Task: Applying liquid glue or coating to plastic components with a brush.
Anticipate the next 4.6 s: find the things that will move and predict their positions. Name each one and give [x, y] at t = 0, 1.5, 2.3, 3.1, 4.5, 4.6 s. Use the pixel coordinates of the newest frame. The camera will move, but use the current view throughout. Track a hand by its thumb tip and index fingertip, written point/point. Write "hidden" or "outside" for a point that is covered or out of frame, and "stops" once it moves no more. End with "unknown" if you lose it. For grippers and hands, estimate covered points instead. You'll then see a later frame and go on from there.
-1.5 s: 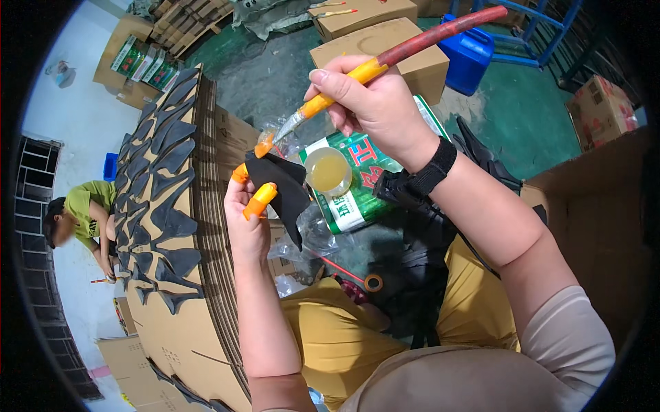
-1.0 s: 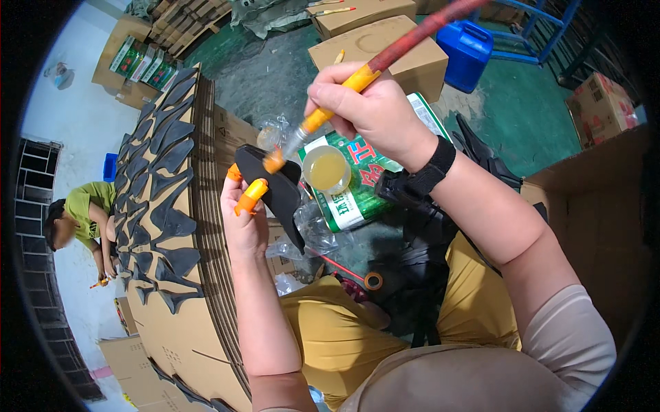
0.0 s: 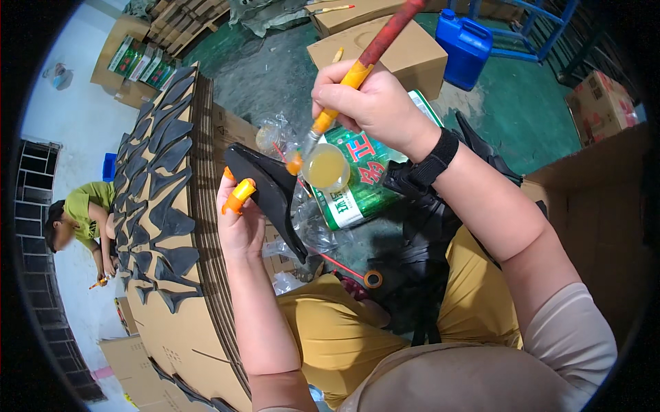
paintbrush with red and yellow handle: [356, 75] [366, 81] [374, 80] [360, 94] [378, 88] [378, 87]
black tapered plastic piece: [268, 192] [263, 175] [279, 174] [250, 169] [223, 168] [223, 169]
left hand: [245, 184]/[240, 154] [221, 172]/[230, 155] [238, 164]/[248, 144] [211, 162]/[214, 145] [191, 183]/[193, 168] [190, 183]/[192, 169]
right hand: [315, 89]/[318, 109] [329, 97]/[330, 109] [325, 84]/[323, 104] [331, 115]/[333, 135] [341, 104]/[336, 113] [341, 102]/[337, 111]

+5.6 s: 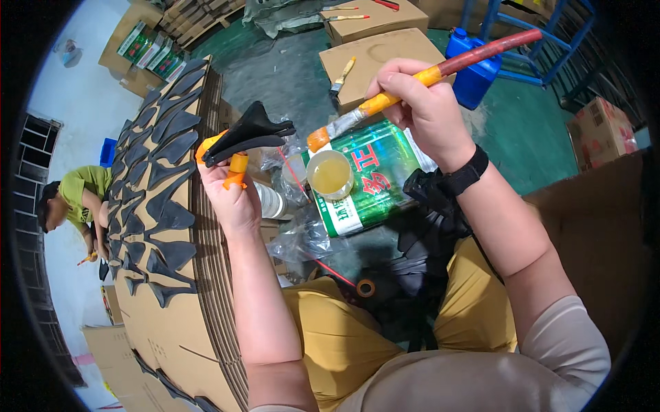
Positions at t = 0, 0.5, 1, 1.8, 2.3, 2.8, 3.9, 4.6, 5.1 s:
paintbrush with red and yellow handle: [425, 77] [429, 81] [417, 86] [408, 87] [409, 94] [419, 92] [412, 101] [375, 166] [327, 182]
black tapered plastic piece: [245, 142] [261, 142] [253, 144] [244, 155] [238, 145] [225, 145] [217, 155] [250, 156] [296, 160]
black tapered plastic piece: [252, 125] [269, 122] [254, 124] [244, 132] [232, 130] hidden hidden hidden hidden
left hand: [238, 161]/[213, 139] [251, 156]/[229, 131] [234, 167]/[214, 148] [206, 179]/[212, 162] [202, 180]/[207, 163] [190, 183]/[194, 165] [187, 189]/[189, 176] [255, 163]/[222, 152] [309, 175]/[273, 160]
right hand: [385, 78]/[376, 96] [381, 83]/[371, 100] [373, 81]/[363, 102] [368, 81]/[355, 100] [371, 87]/[361, 103] [388, 82]/[377, 95] [378, 93]/[368, 106] [328, 160]/[332, 163] [290, 178]/[320, 150]

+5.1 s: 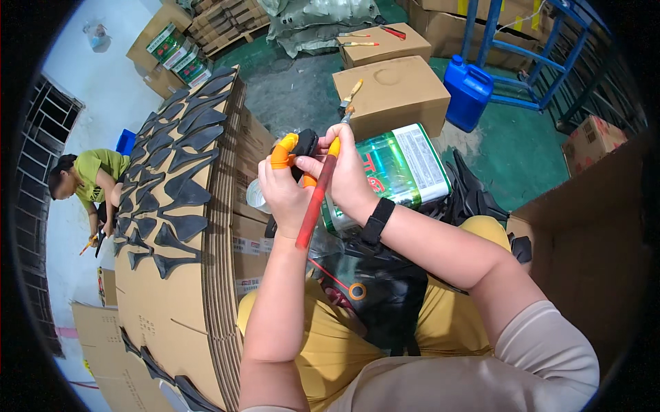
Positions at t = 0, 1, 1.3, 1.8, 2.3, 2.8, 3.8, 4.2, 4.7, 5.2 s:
paintbrush with red and yellow handle: [328, 168] [312, 195] [362, 127] [350, 131] [365, 110] [371, 84] [379, 82] [404, 73] [400, 81] [397, 85]
black tapered plastic piece: [305, 147] [294, 211] [251, 198] [250, 164] [275, 155] [301, 147] [292, 148] [283, 149] [273, 153] [241, 157]
left hand: [314, 160]/[288, 142] [288, 217]/[259, 159] [238, 205]/[216, 168] [239, 177]/[221, 158] [266, 168]/[250, 148] [284, 164]/[271, 144] [274, 166]/[254, 145] [262, 169]/[240, 149] [246, 174]/[225, 156] [216, 184]/[202, 167]
right hand: [299, 162]/[325, 142] [295, 201]/[304, 168] [320, 131]/[323, 140] [334, 153]/[337, 154] [344, 122]/[349, 126] [334, 84]/[333, 101] [345, 79]/[344, 95] [369, 73]/[368, 87] [363, 82]/[362, 94] [360, 90]/[362, 98]

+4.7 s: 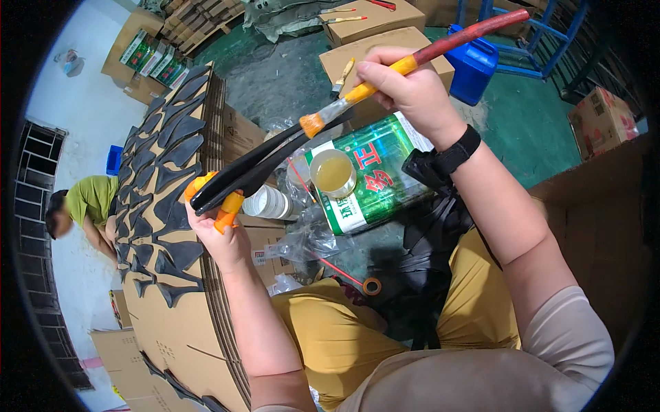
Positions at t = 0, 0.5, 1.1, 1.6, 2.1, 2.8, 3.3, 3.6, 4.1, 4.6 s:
paintbrush with red and yellow handle: [409, 64] [403, 67] [356, 128] [366, 102] [379, 103] [388, 100] [447, 66] [444, 68] [430, 70] [337, 127]
black tapered plastic piece: [260, 167] [225, 174] [238, 170] [263, 162] [268, 162] [272, 164] [243, 175] [244, 175] [247, 194] [243, 192]
left hand: [232, 198]/[205, 179] [203, 210]/[184, 195] [205, 194]/[198, 179] [231, 177]/[231, 161] [232, 174]/[235, 160] [232, 177]/[234, 162] [190, 195]/[194, 181] [195, 206]/[190, 182] [190, 236]/[177, 200] [224, 223]/[202, 203]
right hand: [360, 69]/[361, 85] [357, 77]/[360, 87] [331, 152]/[337, 149] [312, 115]/[316, 123] [323, 117]/[325, 124] [332, 114]/[337, 120] [410, 65]/[407, 82] [404, 70]/[399, 88] [394, 72]/[391, 94] [324, 155]/[335, 149]

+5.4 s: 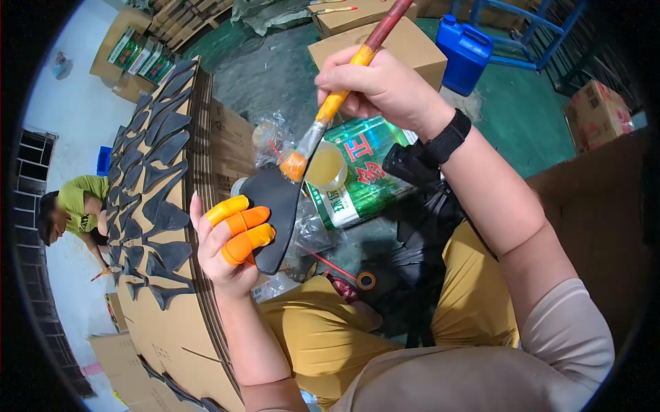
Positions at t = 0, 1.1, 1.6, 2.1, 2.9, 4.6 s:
paintbrush with red and yellow handle: [351, 74] [387, 63] [426, 41] [413, 54] [478, 113] [424, 135]
black tapered plastic piece: [274, 201] [281, 194] [265, 196] [270, 198] [266, 129] [385, 169]
left hand: [267, 229]/[265, 231] [272, 239]/[262, 240] [249, 236]/[235, 243] [246, 238]/[235, 239] [243, 173]/[228, 158] [364, 184]/[363, 164]
right hand: [326, 75]/[328, 95] [358, 67]/[359, 85] [398, 37]/[394, 48] [384, 60]/[386, 76] [430, 78]/[421, 83] [419, 139]/[431, 125]

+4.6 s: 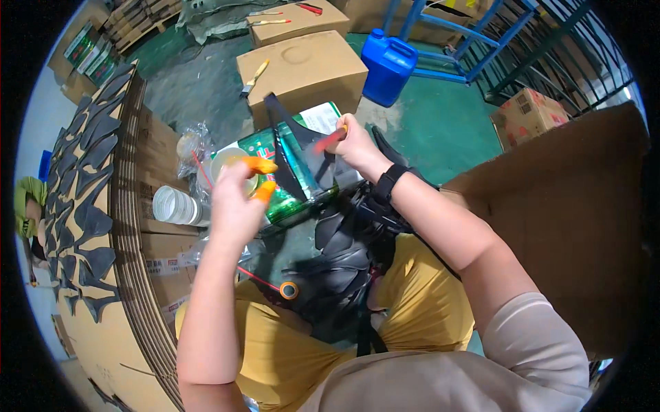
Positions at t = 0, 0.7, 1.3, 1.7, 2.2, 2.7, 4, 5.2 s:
paintbrush with red and yellow handle: [330, 141] [334, 157] [321, 79] [240, 128] [247, 129] [279, 127] [290, 129] [343, 145]
black tapered plastic piece: [307, 139] [320, 148] [267, 131] stops
left hand: [266, 188]/[264, 168] [295, 192]/[297, 183] [302, 233]/[299, 226] [300, 259]/[299, 253] [300, 262]/[302, 257] [297, 271]/[297, 266] [305, 278]/[311, 258] [311, 269]/[315, 256]
right hand: [325, 146]/[337, 131] [336, 153]/[339, 137] [286, 76]/[271, 96] [222, 156]/[236, 151] [228, 160]/[236, 153] [246, 149]/[247, 153] [258, 137]/[257, 146] [315, 153]/[317, 153]

